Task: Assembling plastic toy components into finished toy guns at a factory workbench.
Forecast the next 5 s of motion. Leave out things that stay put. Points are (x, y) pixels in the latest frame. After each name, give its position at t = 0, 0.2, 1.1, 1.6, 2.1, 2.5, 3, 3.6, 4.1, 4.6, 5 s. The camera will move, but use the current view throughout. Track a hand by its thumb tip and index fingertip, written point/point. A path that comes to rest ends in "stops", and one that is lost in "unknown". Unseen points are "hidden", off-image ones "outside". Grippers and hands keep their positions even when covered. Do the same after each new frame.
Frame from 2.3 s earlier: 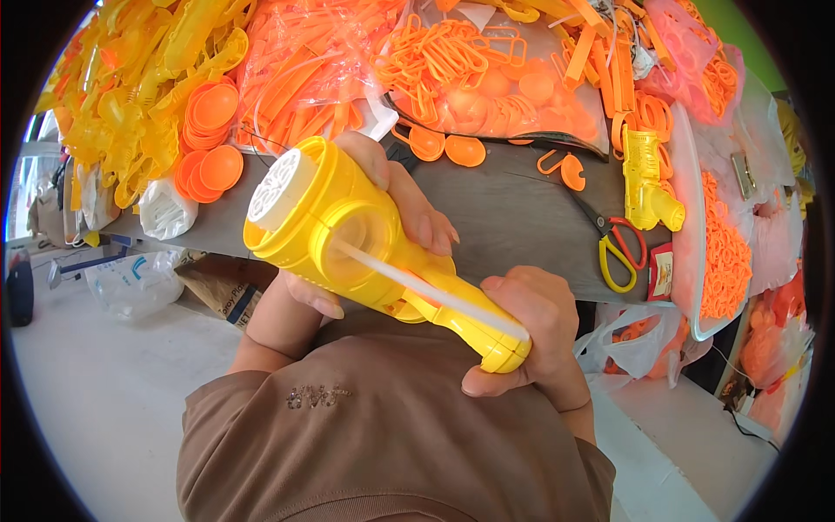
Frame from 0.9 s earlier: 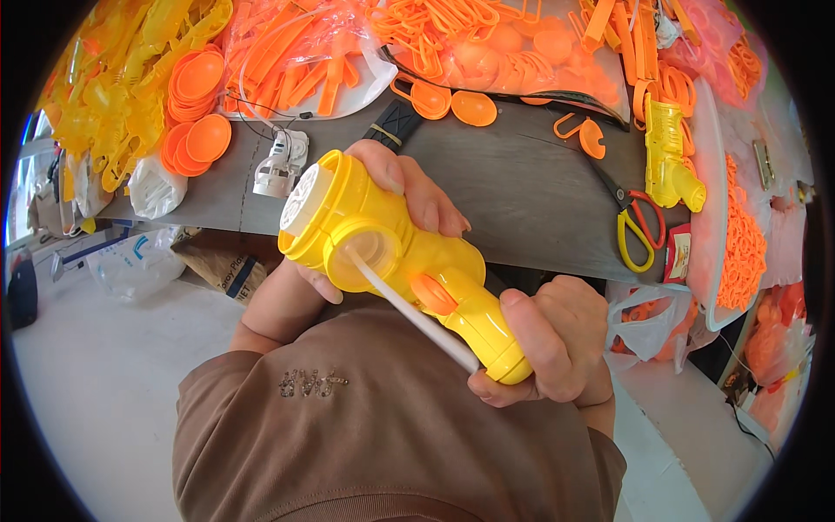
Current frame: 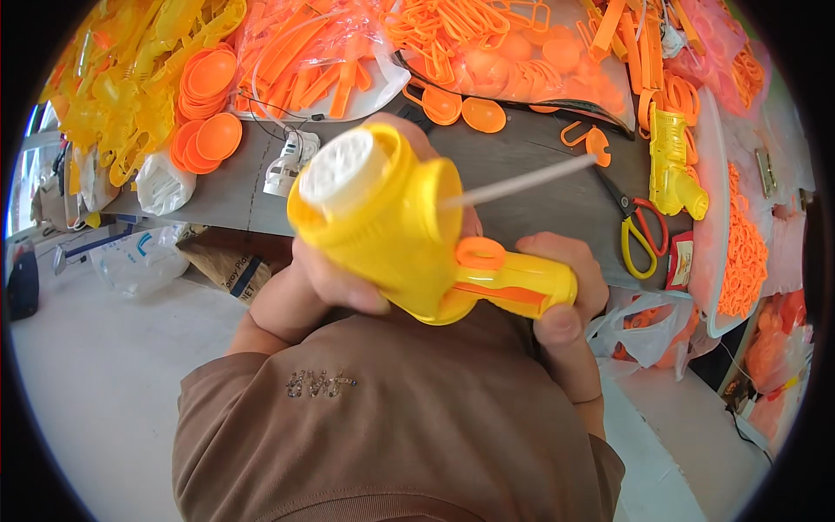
yellow toy bubble gun: (404, 241) (382, 241) (395, 206) (393, 175) (352, 79) (355, 106) (360, 145) (389, 151) (398, 163) (380, 198) (391, 239)
small orange end cap: (598, 146) (598, 146) (598, 146) (598, 146) (598, 146) (598, 146) (598, 146) (607, 158) (549, 185) (532, 240) (520, 306)
left hand: (357, 321)/(423, 142) (335, 321)/(414, 152) (396, 248)/(412, 119) (287, 167)/(422, 72) (253, 62)/(328, 15) (250, 94)/(312, 34) (291, 137)/(350, 58) (341, 150)/(387, 79) (347, 161)/(400, 82) (322, 210)/(399, 112) (342, 238)/(420, 156)
right hand: (534, 321)/(530, 242) (499, 359)/(524, 260) (457, 343)/(508, 265) (543, 241)/(537, 183) (594, 94)/(481, 77) (373, 200)/(403, 95) (505, 243)/(506, 205) (605, 173)/(607, 169) (572, 183)/(523, 175) (544, 253)/(506, 245) (524, 321)/(499, 278)

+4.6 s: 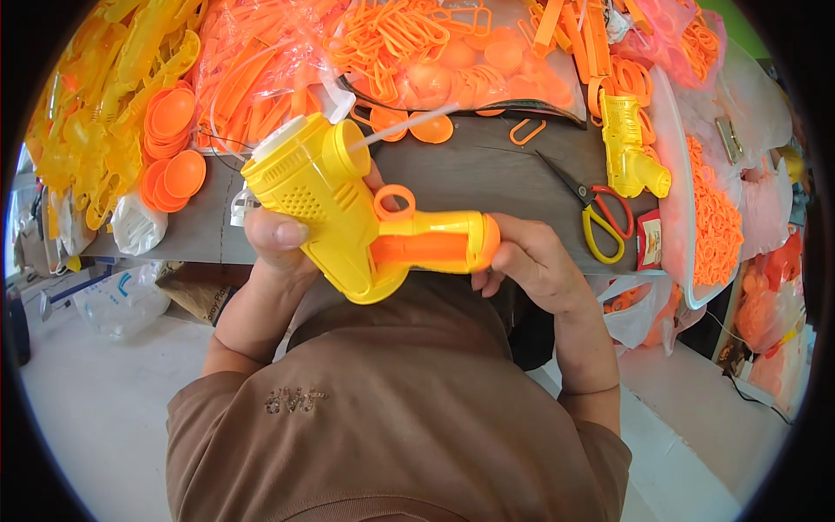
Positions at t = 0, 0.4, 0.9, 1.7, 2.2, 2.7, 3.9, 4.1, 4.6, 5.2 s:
yellow toy bubble gun: (337, 219) (351, 256) (342, 272) (329, 278) (319, 268) (307, 250) (361, 246) (347, 248) (357, 234) (362, 222)
small orange end cap: (488, 241) (484, 305) (470, 322) (463, 329) (450, 297) (432, 257) hidden hidden hidden (485, 225)
left hand: (284, 236)/(347, 135) (304, 261)/(372, 174) (294, 294)/(362, 204) (275, 294)/(351, 199) (286, 303)/(332, 206) (280, 284)/(309, 183) (345, 292)/(351, 181) (324, 306)/(355, 183) (306, 261)/(351, 170) (331, 251)/(368, 158)
right hand: (498, 253)/(466, 249) (489, 319)/(463, 281) (475, 341)/(447, 298) (459, 357)/(438, 304) (443, 320)/(432, 269) (453, 252)/(439, 210) (430, 266)/(430, 238) (413, 271)/(420, 240) (438, 251)/(445, 231) (577, 189)/(597, 175)

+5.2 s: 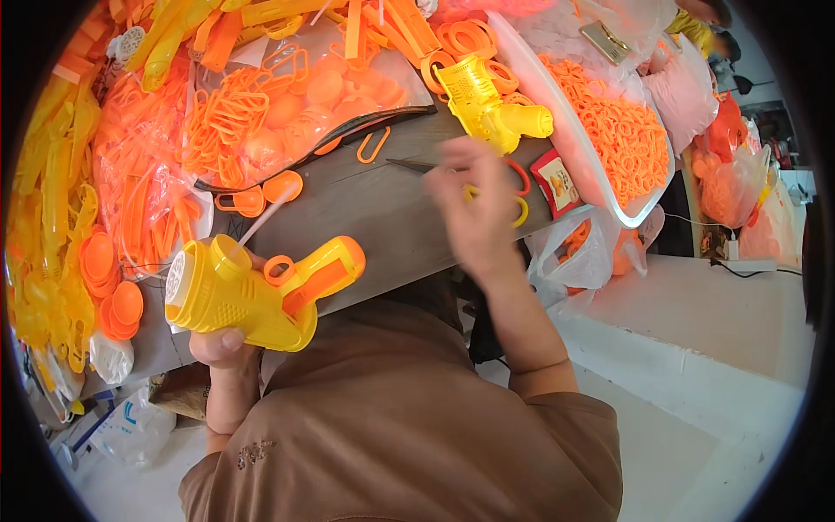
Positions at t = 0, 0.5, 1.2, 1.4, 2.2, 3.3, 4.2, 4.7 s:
yellow toy bubble gun: (248, 300) (253, 299) (260, 298) (258, 296) (260, 280) (293, 303) (305, 320) (320, 327)
small orange end cap: (355, 256) (360, 260) (368, 265) (363, 263) (382, 256) hidden hidden hidden
yellow gun shell half: (485, 104) (436, 93) (453, 122) stops
small orange ring: hidden hidden hidden hidden hidden (326, 254) (344, 300) (370, 309)
right hand: (438, 177)/(453, 154) (460, 139)/(473, 125) (522, 134)/(525, 119) (508, 136)/(513, 125) (530, 138)/(537, 130) (347, 282)/(286, 204) (353, 321)/(345, 281) (380, 331)/(385, 305)

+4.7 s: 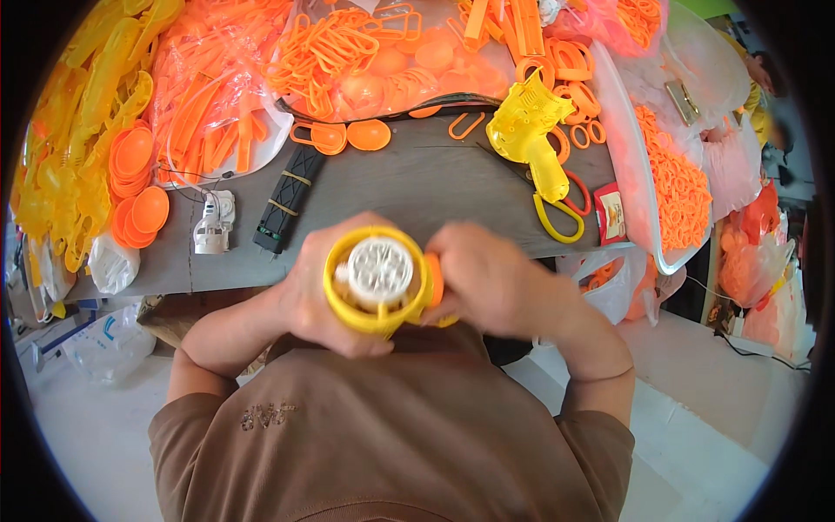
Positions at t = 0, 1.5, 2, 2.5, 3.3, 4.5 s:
yellow toy bubble gun: (381, 284) (383, 294) (394, 293) (383, 310) stops
small orange ring: (433, 279) (435, 281) (449, 281) (437, 305) (437, 311) hidden
large orange nozzle ring: hidden (438, 184) (400, 240) (399, 259) stops
left hand: (383, 354)/(404, 264) (387, 342)/(412, 262) (411, 322)/(438, 259) (399, 331)/(435, 273) (399, 334)/(429, 267) (405, 331)/(412, 225)
right hand: (435, 305)/(453, 279) (451, 213)/(453, 193) (418, 269)/(376, 208) (412, 286)/(376, 232) (414, 293)/(380, 237) (417, 328)/(428, 253)

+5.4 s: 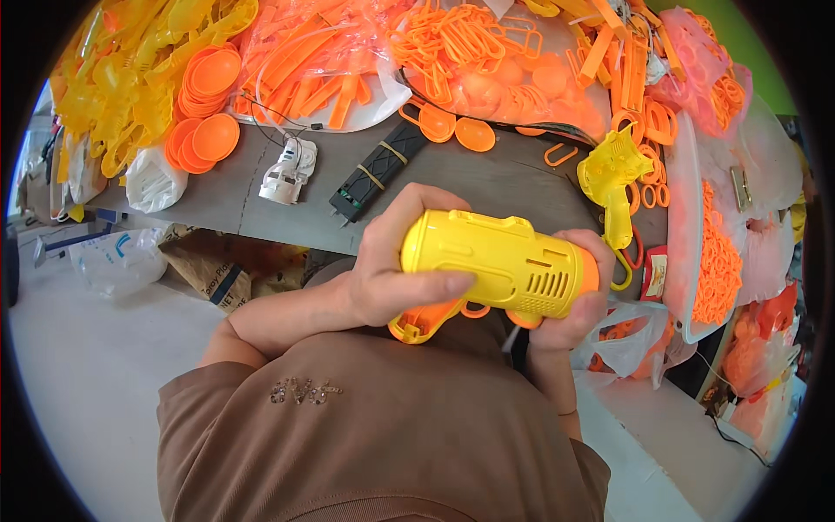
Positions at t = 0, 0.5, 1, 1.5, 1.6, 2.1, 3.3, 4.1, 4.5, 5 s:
yellow toy bubble gun: (493, 265) (487, 228) (475, 229) (475, 238) (466, 240) (470, 246) (514, 214) (521, 240) (459, 306) (442, 361)
small orange ring: (524, 318) (513, 277) (509, 273) (508, 281) (502, 281) (496, 284) (543, 259) (533, 303) (482, 361) (508, 302)
large orange nozzle ring: (587, 274) (571, 232) (556, 227) (557, 235) (548, 235) (536, 237) (586, 212) (613, 271) (560, 340) hidden
orange trim strip: hidden hidden (350, 97) (421, 150) (450, 188) (463, 210) hidden (540, 189) (478, 270) (461, 346)
orange domed disc: hidden hidden hidden hidden hidden hidden (217, 134) (445, 195) (386, 270) (377, 339)
left hand: (467, 279)/(460, 211) (421, 167)/(405, 117) (341, 92)/(365, 81) (408, 156)/(426, 135) (438, 190)/(456, 170) (459, 258)/(474, 196) (208, 118)/(199, 114) (461, 223)/(470, 152) (392, 171)/(480, 234) (454, 255)/(498, 277)
right hand: (593, 289)/(568, 231) (578, 238)/(552, 200) (561, 229)/(540, 198) (558, 241)/(540, 201) (546, 247)/(533, 201) (532, 245)/(518, 207) (604, 225)/(577, 191) (626, 284)/(612, 222) (559, 363)/(568, 289) (513, 417)/(524, 377)

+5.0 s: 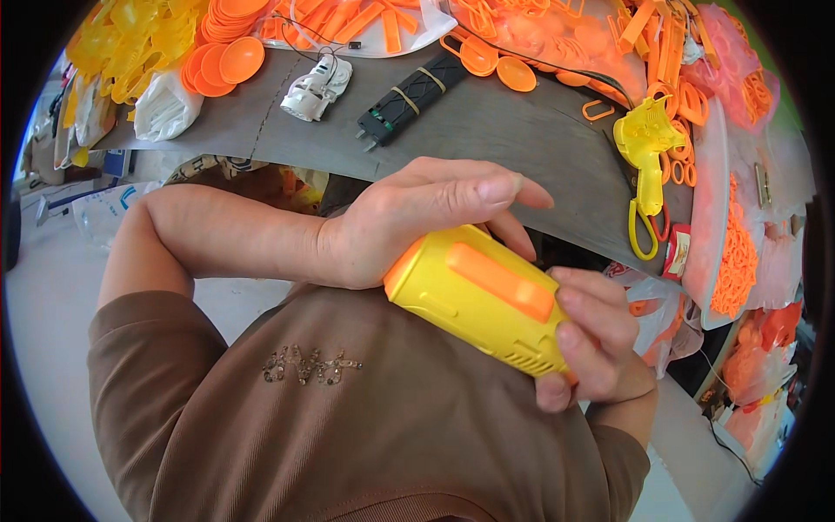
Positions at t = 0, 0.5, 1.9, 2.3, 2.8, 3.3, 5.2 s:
yellow toy bubble gun: (476, 298) (536, 155) (516, 146) (490, 145) (483, 141) (520, 151) (528, 147)
small orange ring: (545, 246) (560, 203) (548, 194) (548, 197) (547, 200) (546, 204) (558, 192)
large orange nozzle ring: hidden hidden hidden (592, 168) hidden hidden (574, 181)
orange trim strip: (500, 281) (539, 116) (521, 110) (522, 111) (523, 113) (524, 115) (527, 106)
orange domed disc: (403, 265) (476, 133) (455, 130) (452, 136) hidden hidden (462, 116)
orange oval loop: (598, 110) (598, 110) hidden (494, 138) (505, 143) (515, 148) (514, 136)
left hand: (509, 162)/(539, 212) (515, 163)/(515, 97) (493, 165)/(490, 100) (496, 169)/(494, 101) (489, 140)/(495, 103) (479, 136)/(492, 101) (313, 125)/(324, 75)
right hand: (546, 372)/(566, 323) (621, 160)/(601, 154) (575, 154)/(573, 144) (507, 133)/(510, 128) (507, 134)/(508, 130) (579, 165)/(569, 143) (652, 183)/(671, 177)

